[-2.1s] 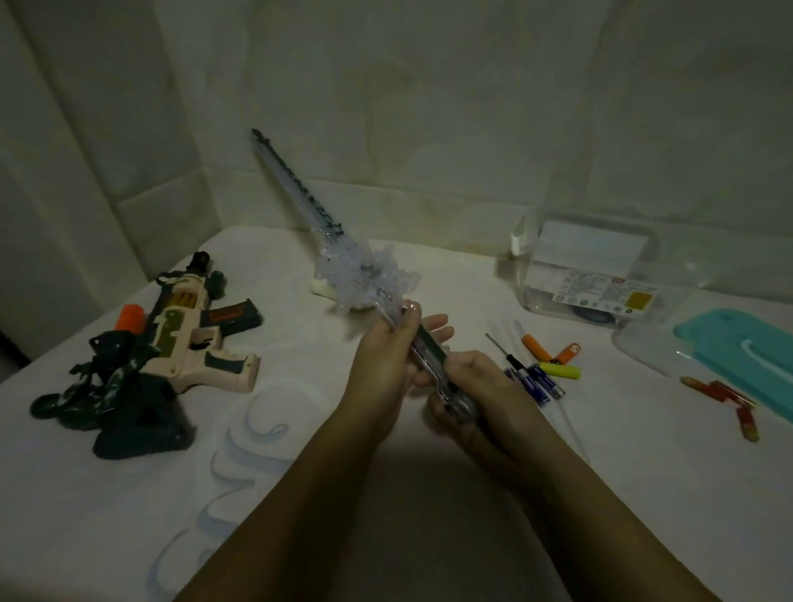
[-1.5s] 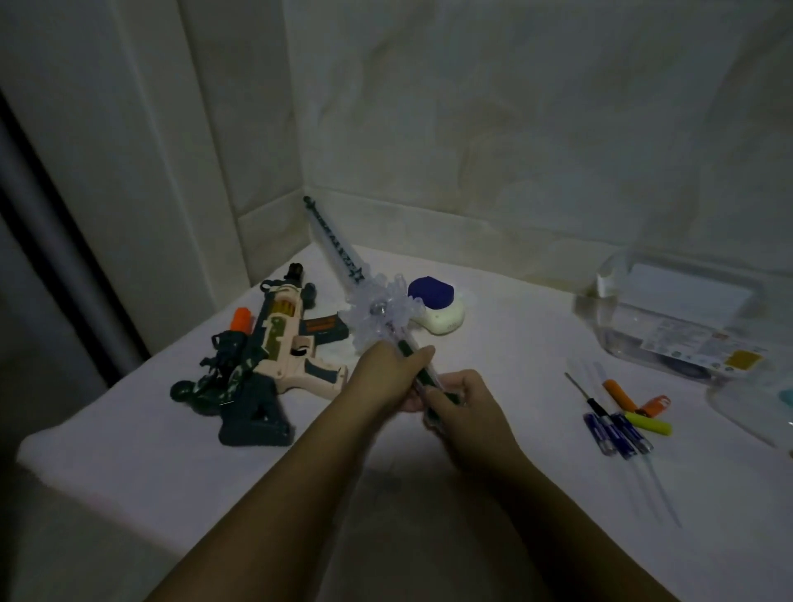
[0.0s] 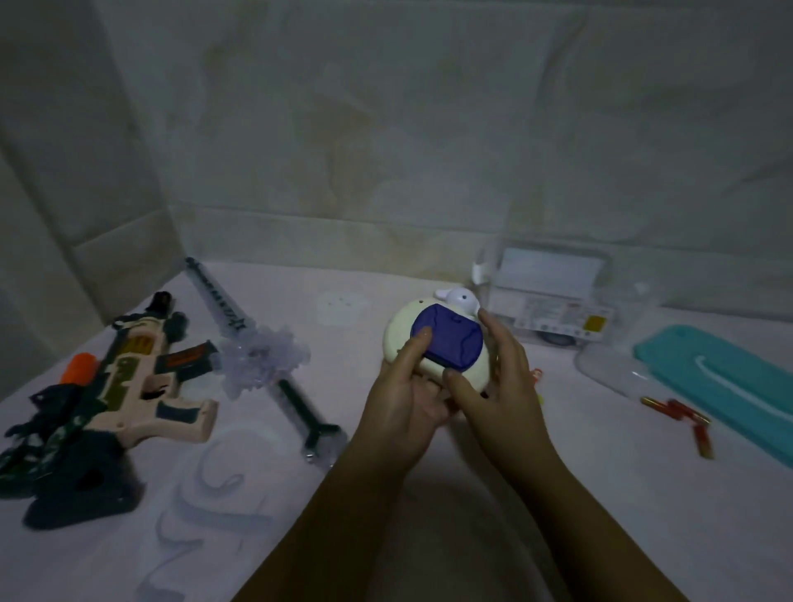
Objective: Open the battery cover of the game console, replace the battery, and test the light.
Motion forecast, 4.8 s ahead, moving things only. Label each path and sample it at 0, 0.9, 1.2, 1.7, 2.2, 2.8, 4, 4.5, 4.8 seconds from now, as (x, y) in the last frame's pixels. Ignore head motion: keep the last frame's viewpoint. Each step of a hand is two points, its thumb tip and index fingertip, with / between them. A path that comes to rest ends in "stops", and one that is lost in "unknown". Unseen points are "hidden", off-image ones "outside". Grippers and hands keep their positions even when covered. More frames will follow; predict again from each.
cream pop-it game console: (439, 343) (453, 366) (448, 365) (432, 368) (444, 373) (438, 361) (442, 364) stops
dark blue battery cover: (450, 338) (472, 371) (484, 388) (485, 434) (492, 454) stops
light blue battery: hidden hidden hidden (430, 361) (455, 372) (462, 374) hidden hidden hidden
black and gold battery: hidden hidden hidden (424, 372) (451, 383) (456, 384) stops
black and gold battery: hidden hidden (467, 363) (433, 351) (458, 360) (466, 363) stops
left hand: (435, 332)/(446, 322) (455, 366)/(441, 338) (450, 365)/(441, 340) (415, 355)/(425, 339) (441, 362)/(431, 344) (453, 356)/(416, 336) (455, 366)/(424, 341) stops
right hand: (444, 371)/(474, 311) (456, 392)/(487, 357) (463, 390)/(490, 377) (493, 415)/(494, 414) (480, 385)/(478, 371) (475, 394)/(460, 392) (486, 382)/(470, 383) (460, 391)/(459, 373) (456, 395)/(460, 391)

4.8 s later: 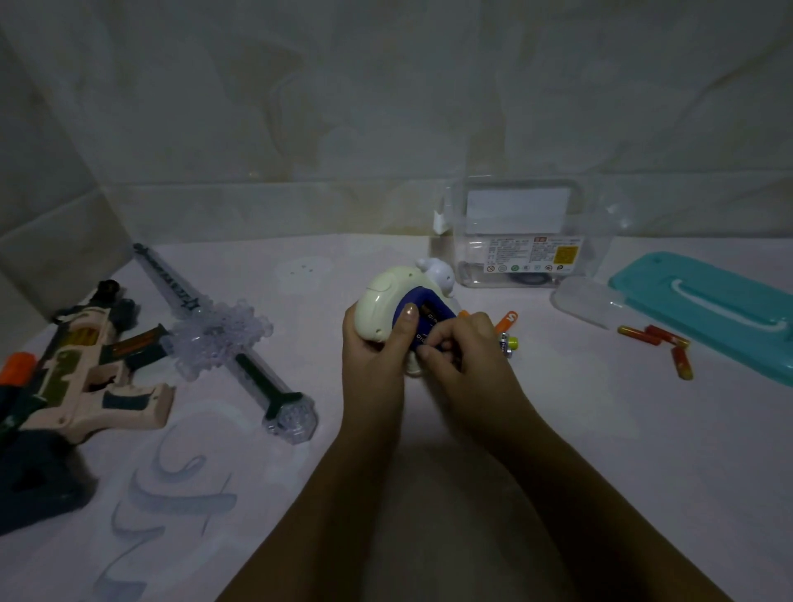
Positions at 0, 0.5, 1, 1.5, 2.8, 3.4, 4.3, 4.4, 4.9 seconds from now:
cream pop-it game console: (403, 315) (403, 316) (404, 318) (402, 317) (393, 327) (503, 301) (434, 300) (387, 307) (390, 329)
black and gold battery: (426, 338) hidden hidden hidden (459, 422) stops
black and gold battery: (431, 313) (430, 312) (431, 323) (430, 319) (462, 353) (462, 353) (462, 353) (462, 353) hidden
red and gold battery: (639, 335) (639, 335) (639, 335) (639, 335) (639, 335) (607, 323) (554, 303) (513, 312) (455, 325)
red and gold battery: (668, 336) (668, 336) (668, 336) (668, 336) (668, 336) (635, 339) (582, 342) (525, 365) (467, 357)
red and gold battery: (682, 362) (682, 362) (682, 362) (682, 362) (682, 362) (647, 363) (590, 363) (536, 373) (503, 401)
left hand: (415, 313)/(390, 295) (417, 312)/(392, 293) (423, 309)/(395, 296) (414, 309)/(388, 296) (399, 303)/(371, 298) (499, 282)/(489, 277) (412, 285)/(410, 279) (373, 290)/(377, 285) (374, 314)/(381, 301)
right hand: (422, 346)/(425, 340) (433, 338)/(428, 321) (412, 360)/(421, 335) (417, 349)/(422, 334) (488, 331)/(482, 315) (635, 322)/(644, 308) (531, 295)/(525, 303) (497, 298)/(487, 303) (460, 326)/(441, 324)

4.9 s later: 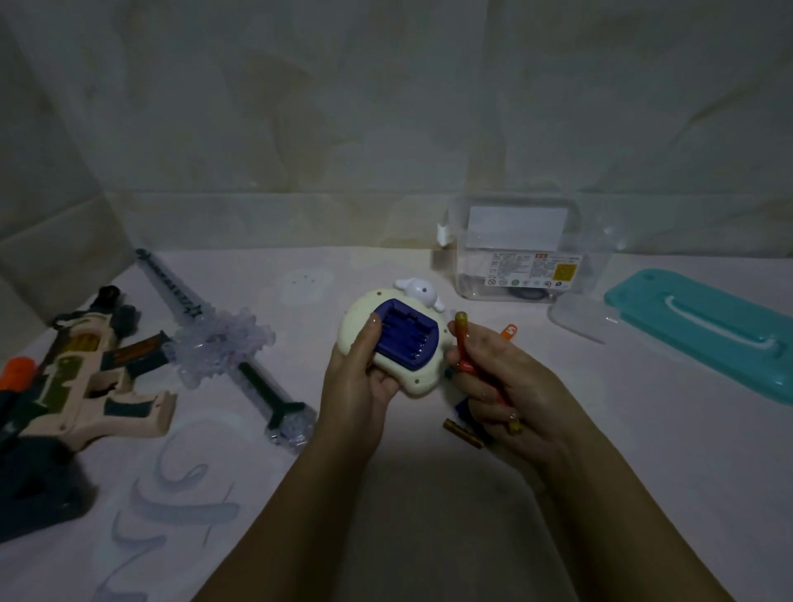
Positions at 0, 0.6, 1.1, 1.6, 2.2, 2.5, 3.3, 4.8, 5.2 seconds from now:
cream pop-it game console: (394, 340) (399, 340) (403, 346) (412, 348) (409, 350) (411, 354) (415, 364) (405, 353) (403, 354)
red and gold battery: (462, 338) (435, 337) (428, 335) (456, 327) (435, 329) (426, 329) (433, 339) (420, 333) (419, 333)
red and gold battery: (473, 370) (474, 358) (471, 356) hidden hidden hidden hidden (507, 363) (514, 368)
red and gold battery: (509, 413) hidden hidden hidden hidden hidden hidden (525, 394) (531, 403)
left hand: (380, 325)/(384, 312) (383, 323)/(394, 315) (374, 323)/(398, 318) (398, 329)/(394, 317) (413, 333)/(397, 320) (410, 332)/(397, 323) (416, 330)/(403, 331) (388, 323)/(393, 319) (383, 327)/(393, 320)
right hand: (465, 339)/(446, 336) (435, 344)/(437, 333) (433, 340)/(439, 330) (475, 325)/(469, 317) (435, 330)/(436, 303) (429, 335)/(427, 309) (436, 342)/(433, 321) (490, 359)/(484, 325) (503, 348)/(483, 343)

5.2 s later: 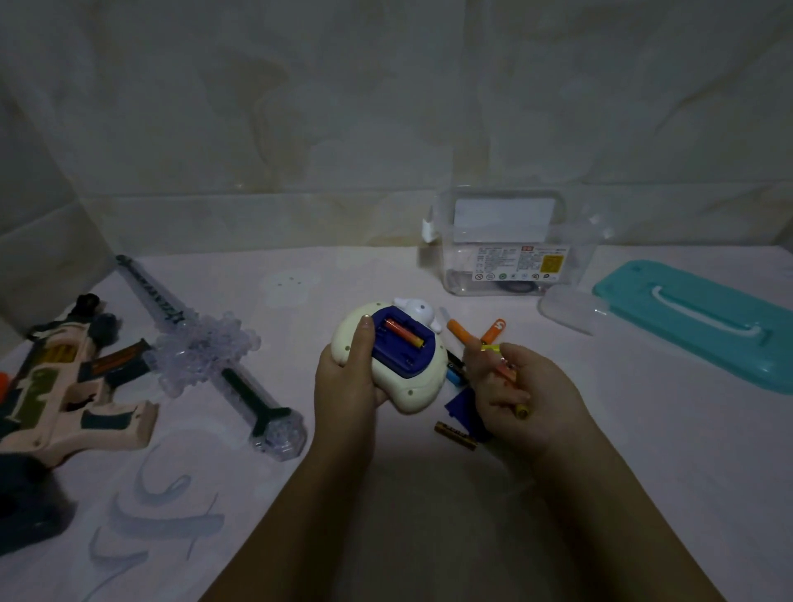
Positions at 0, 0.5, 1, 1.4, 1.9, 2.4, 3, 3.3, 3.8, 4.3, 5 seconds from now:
cream pop-it game console: (390, 354) (390, 354) (392, 354) (393, 355) (388, 354) (386, 353) (387, 350) (388, 350) (386, 346) (371, 343) (375, 345)
red and gold battery: (404, 333) (405, 334) (405, 334) (408, 335) (403, 331) (396, 326) (400, 328) (400, 328) (400, 330) (380, 324) (386, 326)
red and gold battery: (499, 365) (509, 325) (513, 352) (479, 344) (428, 332) (411, 340) (394, 335) (391, 336) (398, 342) (378, 336) (384, 337)
red and gold battery: (518, 400) (524, 394) hidden hidden hidden hidden hidden hidden (469, 393) (485, 363) (460, 327)
left hand: (368, 327)/(379, 320) (369, 325)/(380, 321) (369, 328)/(378, 323) (377, 325)/(379, 320) (373, 324)/(376, 321) (368, 322)/(375, 322) (368, 322)/(369, 322) (372, 328)/(375, 319) (390, 328)/(357, 321) (371, 328)/(358, 316) (377, 330)/(364, 316)
right hand: (490, 344)/(469, 340) (485, 338)/(479, 321) (538, 328)/(528, 330) (506, 342)/(512, 357) (417, 333)/(402, 314) (396, 338)/(384, 330) (405, 337)/(413, 324) (402, 338)/(428, 323) (442, 325)/(442, 338) (492, 320)/(467, 341) (458, 314)/(449, 307)

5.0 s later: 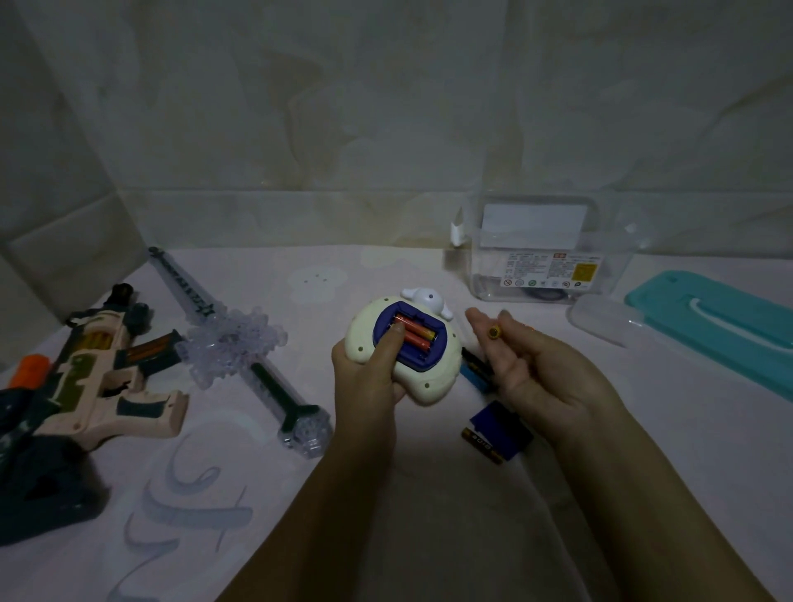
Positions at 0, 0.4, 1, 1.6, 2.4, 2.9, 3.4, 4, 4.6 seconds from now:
cream pop-it game console: (404, 346) (413, 349) (416, 352) (415, 353) (407, 346) (417, 350) stops
dark blue battery cover: (501, 428) (501, 428) (501, 428) (501, 428) (501, 428) (488, 320) (442, 340) (436, 345) (434, 344)
red and gold battery: (494, 333) (489, 317) (425, 342) (423, 353) (410, 351) (420, 352) (429, 359) hidden hidden
left hand: (407, 332)/(393, 317) (396, 324)/(385, 323) (393, 325)/(389, 321) (390, 328)/(384, 324) (403, 332)/(383, 320) (398, 330)/(390, 319) (403, 327)/(400, 320) (387, 325)/(392, 322) (390, 324)/(392, 318)
right hand: (492, 320)/(484, 312) (490, 301)/(475, 292) (419, 346)/(418, 332) (421, 349)/(422, 342) (502, 397)/(511, 398) (486, 322)/(487, 297) (441, 334)/(444, 297) (433, 339)/(440, 304) (434, 340)/(443, 308)

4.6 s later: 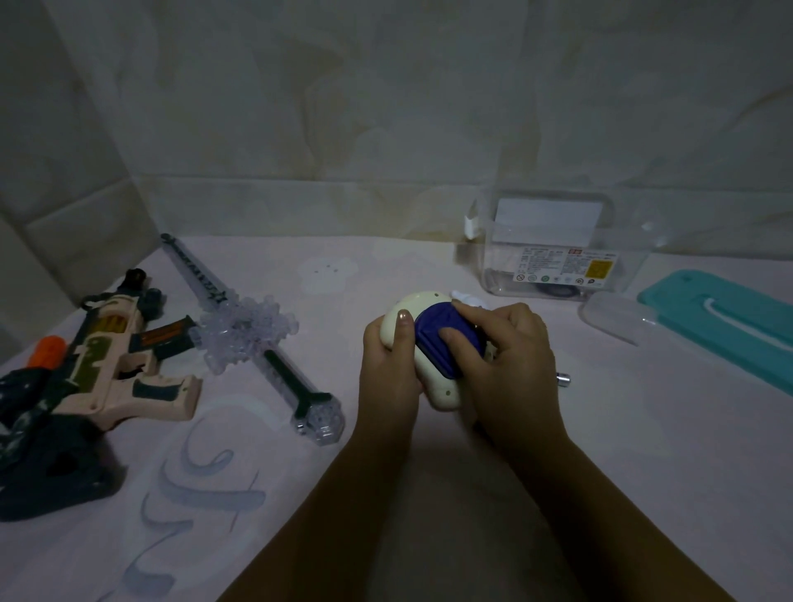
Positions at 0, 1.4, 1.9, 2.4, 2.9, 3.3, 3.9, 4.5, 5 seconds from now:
cream pop-it game console: (434, 346) (455, 325) (453, 338) (449, 339) (448, 342) (440, 340) (443, 335) stops
dark blue battery cover: (450, 335) (462, 322) (470, 319) (462, 328) (461, 332) stops
left hand: (404, 314)/(405, 309) (456, 341)/(435, 312) (455, 344)/(435, 302) (452, 343)/(432, 302) (452, 343)/(433, 305) (445, 347)/(425, 304) (453, 353)/(427, 302) (450, 343)/(422, 302) (456, 346)/(418, 296)
right hand: (448, 332)/(457, 299) (483, 316)/(487, 278) (493, 316)/(494, 298) (486, 321)/(485, 303) (480, 325)/(482, 311) (473, 330)/(475, 312) (482, 323)/(478, 319) (462, 324)/(513, 289) (470, 316)/(497, 282)

